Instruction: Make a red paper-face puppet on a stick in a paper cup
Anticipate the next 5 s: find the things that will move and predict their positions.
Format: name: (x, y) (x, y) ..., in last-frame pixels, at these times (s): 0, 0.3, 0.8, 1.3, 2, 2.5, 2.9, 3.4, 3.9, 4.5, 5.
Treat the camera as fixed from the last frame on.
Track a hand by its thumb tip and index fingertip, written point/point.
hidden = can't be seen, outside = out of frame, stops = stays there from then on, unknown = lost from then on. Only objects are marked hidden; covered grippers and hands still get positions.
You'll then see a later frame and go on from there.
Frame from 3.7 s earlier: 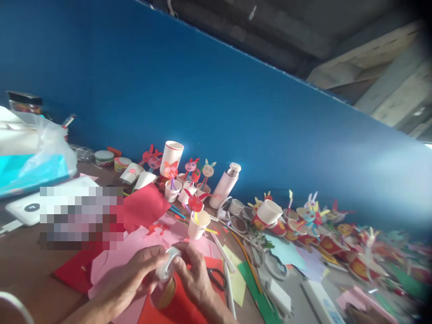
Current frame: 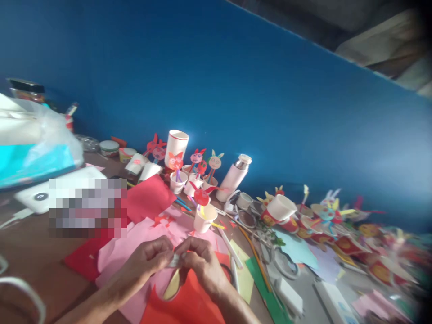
small roll of clear tape: (174, 261) (173, 261) (168, 254) (174, 259) (175, 256) (178, 249) (175, 252) (175, 249) (171, 254) stops
left hand: (178, 251)/(166, 263) (174, 250)/(166, 263) (166, 237)/(166, 254) (171, 244)/(160, 262) (172, 253)/(169, 260) (168, 250)/(169, 257) (175, 248)/(167, 264) (168, 251)/(171, 255) (163, 252)/(170, 256) (162, 256)/(169, 256) (160, 258)/(166, 260)
right hand: (184, 261)/(178, 260) (180, 259)/(178, 261) (179, 260)/(176, 251) (177, 263)/(176, 258) (183, 255)/(178, 253) (191, 239)/(179, 250) (177, 254)/(175, 255) (186, 243)/(179, 247) (182, 248)/(177, 246) (184, 246)/(179, 244) (181, 253)/(177, 246)

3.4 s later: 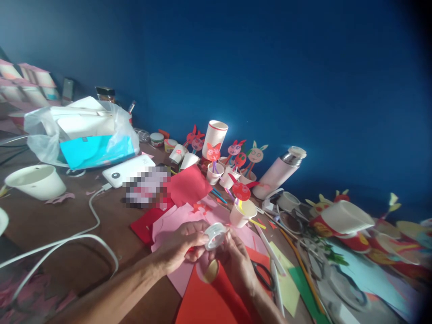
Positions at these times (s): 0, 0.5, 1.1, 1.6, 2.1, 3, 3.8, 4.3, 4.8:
small roll of clear tape: (215, 237) (210, 240) (213, 239) (213, 241) (214, 240) (213, 241) (213, 242) (212, 238) (207, 233)
left hand: (210, 237)/(212, 241) (204, 236)/(209, 242) (204, 241)/(209, 242) (202, 242)/(206, 245) (206, 242)/(211, 243) (206, 244)/(210, 245) (204, 245)/(211, 244) (214, 237)/(214, 242) (206, 218)/(207, 233)
right hand: (225, 233)/(218, 235) (221, 237)/(215, 234) (223, 236)/(218, 233) (221, 241)/(216, 234) (224, 237)/(219, 236) (221, 236)/(217, 235) (219, 237)/(215, 233) (217, 235)/(210, 239) (210, 244)/(211, 234)

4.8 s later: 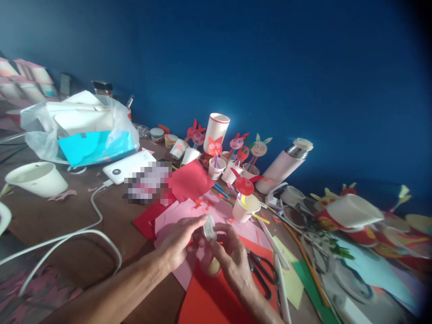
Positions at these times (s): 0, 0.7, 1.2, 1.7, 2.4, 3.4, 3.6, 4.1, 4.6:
small roll of clear tape: (209, 229) (211, 231) (213, 232) (216, 231) (219, 243) (215, 234) (212, 233) (211, 226) (215, 226)
left hand: (209, 213)/(210, 228) (211, 217)/(211, 236) (211, 218)/(211, 236) (209, 215)/(209, 237) (223, 237)/(215, 242) (209, 218)/(214, 229) (207, 215)/(212, 220) (210, 223)/(209, 226) (213, 232)/(215, 228)
right hand: (213, 239)/(213, 229) (215, 238)/(213, 237) (217, 239)/(215, 240) (221, 238)/(219, 238) (219, 244)/(219, 247) (225, 244)/(220, 240) (220, 242)/(217, 239) (212, 239)/(212, 233) (213, 235)/(213, 233)

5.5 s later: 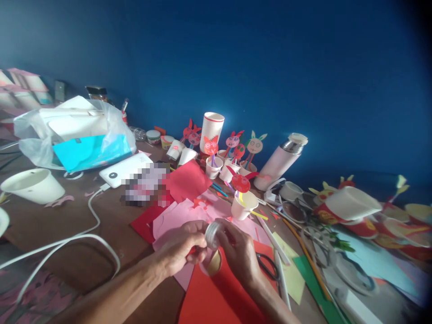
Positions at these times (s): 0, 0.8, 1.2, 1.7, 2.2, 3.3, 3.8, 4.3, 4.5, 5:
small roll of clear tape: (214, 235) (215, 232) (217, 232) (215, 233) (210, 238) (212, 243) (215, 243) (217, 250) (217, 250) (210, 241)
left hand: (207, 243)/(211, 238) (217, 239)/(217, 235) (217, 241)/(213, 240) (214, 244)/(213, 218) (212, 240)/(212, 223) (208, 243)/(206, 240) (210, 241)/(210, 240) (215, 240)/(208, 243) (213, 237)/(208, 243) (219, 241)/(211, 239)
right hand: (219, 231)/(213, 226) (217, 228)/(215, 234) (219, 229)/(217, 249) (219, 227)/(216, 251) (213, 231)/(212, 250) (215, 250)/(215, 249) (218, 249)/(218, 248) (222, 254)/(213, 250) (223, 253)/(212, 252) (218, 247)/(216, 250)

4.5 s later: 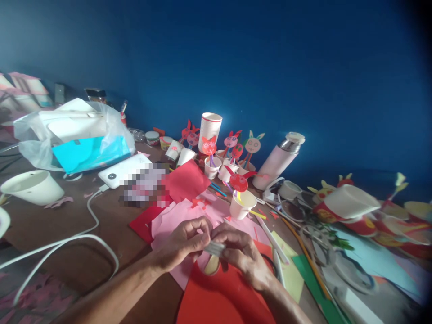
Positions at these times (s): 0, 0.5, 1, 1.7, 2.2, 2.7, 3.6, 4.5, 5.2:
small roll of clear tape: (215, 248) (208, 240) (210, 236) (208, 243) (208, 239) stops
left hand: (210, 235)/(205, 242) (216, 239)/(209, 238) (207, 220)/(206, 235) (209, 243)/(209, 239) (201, 232)/(207, 233) (204, 231)/(210, 237) (199, 239)/(209, 249) (208, 241)/(215, 243) (203, 241)/(212, 245)
right hand: (220, 252)/(209, 251) (215, 246)/(214, 249) (216, 249)/(209, 241) (208, 260)/(210, 252) (216, 250)/(210, 240) (215, 243)/(209, 235) (216, 241)/(209, 231) (221, 233)/(216, 225) (218, 236)/(213, 228)

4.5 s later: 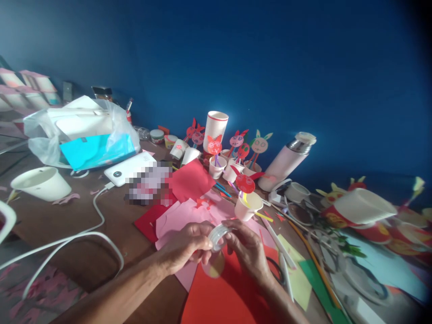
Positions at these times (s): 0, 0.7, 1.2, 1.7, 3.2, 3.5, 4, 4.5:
right hand: (226, 235)/(222, 226) (224, 238)/(219, 230) (226, 236)/(221, 230) (227, 234)/(222, 228) (221, 236)/(216, 226) (224, 235)/(220, 227) (224, 234)/(219, 227) (219, 243)/(215, 237)

